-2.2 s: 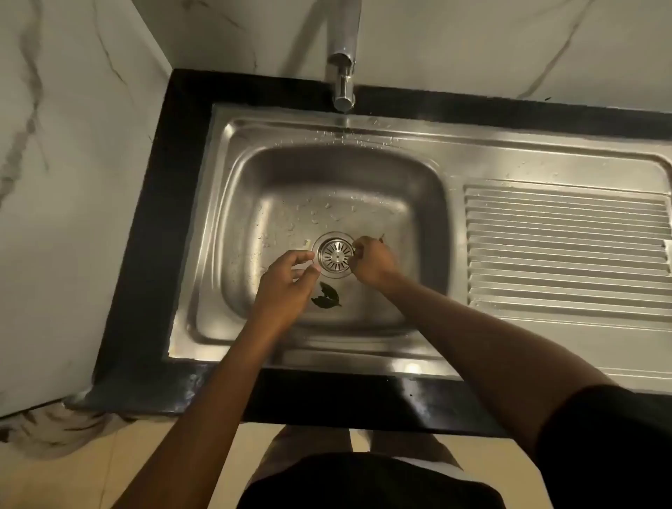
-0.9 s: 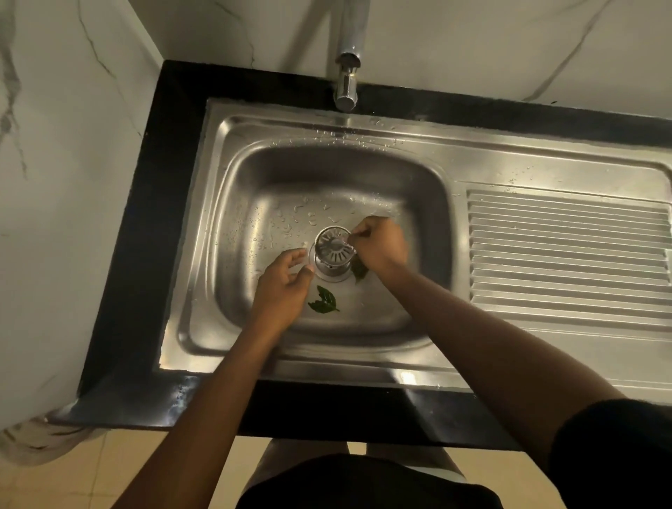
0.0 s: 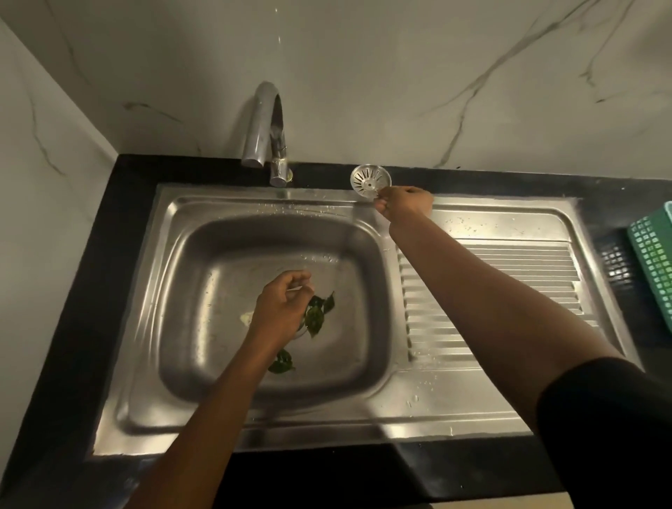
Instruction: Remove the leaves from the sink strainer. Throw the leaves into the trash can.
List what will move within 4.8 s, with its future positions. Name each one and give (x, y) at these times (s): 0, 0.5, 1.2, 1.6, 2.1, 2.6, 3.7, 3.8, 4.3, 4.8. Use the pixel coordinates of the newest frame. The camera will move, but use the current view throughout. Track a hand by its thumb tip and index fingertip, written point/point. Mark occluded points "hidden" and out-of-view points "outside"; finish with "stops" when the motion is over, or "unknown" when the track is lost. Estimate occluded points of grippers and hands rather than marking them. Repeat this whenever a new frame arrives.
dark green split leaf: (281, 363) (281, 363) (281, 363) (281, 363) (284, 367) (265, 324) outside outside outside outside
bunch of green leaves: (318, 314) (318, 314) (318, 314) (312, 317) (319, 316) (317, 295) outside outside (190, 496) (195, 486)
left hand: (309, 284)/(310, 273) (299, 277)/(300, 267) (280, 323)/(276, 302) (287, 360)/(288, 338) (275, 354)/(276, 348) (261, 325)/(270, 321) outside outside outside outside
right hand: (379, 197)/(383, 195) (379, 191)/(385, 194) (313, 301)/(313, 286) (315, 322)/(314, 299) (323, 320)/(318, 319) (310, 298)/(308, 294) outside outside (191, 508)/(191, 500) (182, 484)/(185, 474)

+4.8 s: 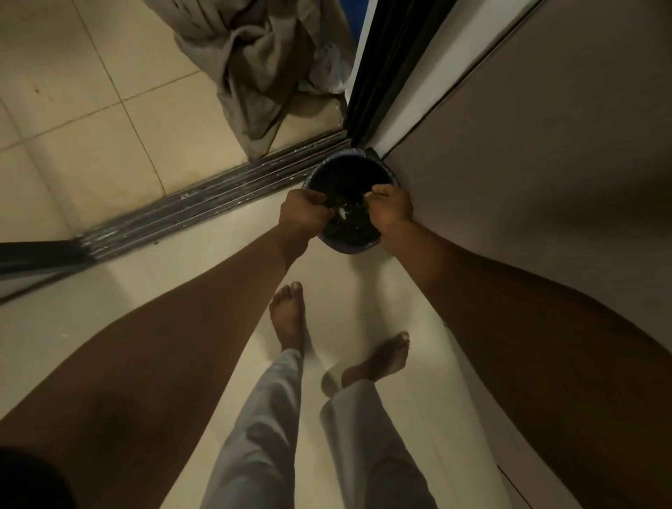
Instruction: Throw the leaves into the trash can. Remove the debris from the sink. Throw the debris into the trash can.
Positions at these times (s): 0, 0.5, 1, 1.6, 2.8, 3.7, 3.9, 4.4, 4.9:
single green leaf: outside outside outside hidden outside outside hidden hidden (475, 196)
pale food scrap: outside outside outside outside outside outside hidden hidden (379, 156)
left hand: (330, 214)/(327, 199) (367, 215)/(374, 195) unknown
right hand: (368, 196)/(370, 194) (420, 222)/(416, 202) unknown

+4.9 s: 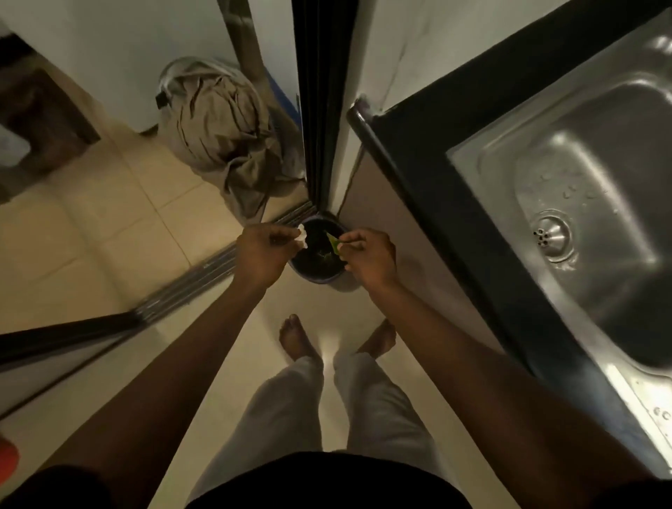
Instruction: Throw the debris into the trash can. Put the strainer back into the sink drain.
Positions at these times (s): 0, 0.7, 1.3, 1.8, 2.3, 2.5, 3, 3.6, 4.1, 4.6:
single green leaf: (335, 245) (303, 230) hidden hidden hidden hidden hidden hidden hidden hidden
left hand: (300, 244)/(296, 234) (282, 249)/(286, 237) (293, 231)/(296, 219) (440, 213)/(448, 198) outside outside outside outside outside outside
right hand: (342, 249)/(341, 244) (324, 234)/(328, 232) (331, 235)/(329, 227) (474, 236)/(473, 220) outside outside outside outside outside outside

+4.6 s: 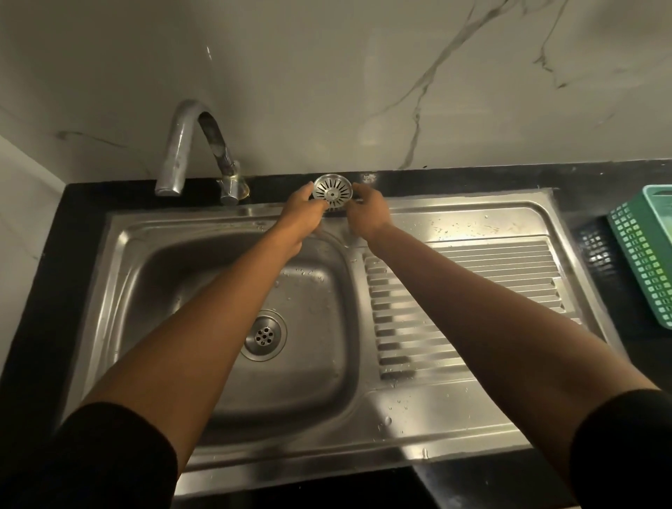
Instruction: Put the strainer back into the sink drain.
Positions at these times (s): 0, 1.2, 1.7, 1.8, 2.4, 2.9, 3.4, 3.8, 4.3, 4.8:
round steel sink strainer: (333, 191) (249, 300) (245, 342) (247, 343) (261, 335) (259, 334) stops
left hand: (324, 204)/(312, 182) (218, 310)/(220, 298) (217, 351)/(221, 340) (221, 351)/(225, 340) (239, 343)/(244, 333) (235, 340)/(245, 333) (229, 331)/(234, 325) (216, 334)/(220, 325) (217, 345)/(218, 338) (210, 342)/(211, 334)
right hand: (352, 206)/(348, 190) (279, 307)/(270, 292) (273, 343)/(262, 341) (274, 344)/(262, 342) (283, 332)/(278, 324) (283, 328)/(277, 324) (283, 329)/(275, 325) (278, 328)/(268, 325) (266, 342)/(256, 336) (262, 374)/(258, 358)

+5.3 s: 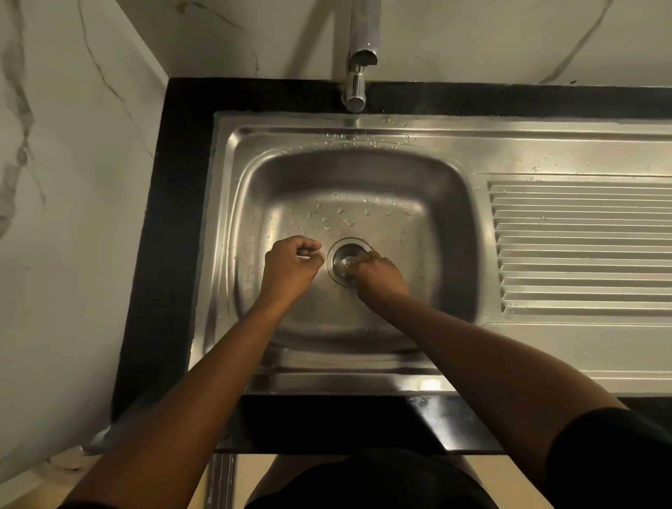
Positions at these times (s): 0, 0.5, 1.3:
round steel sink strainer: (351, 263) (354, 237) (370, 192)
left hand: (321, 254)/(319, 247) (331, 241)/(331, 234) (371, 76)/(360, 90)
right hand: (363, 275)/(347, 266) (367, 264)/(351, 251) (386, 199)/(383, 185)

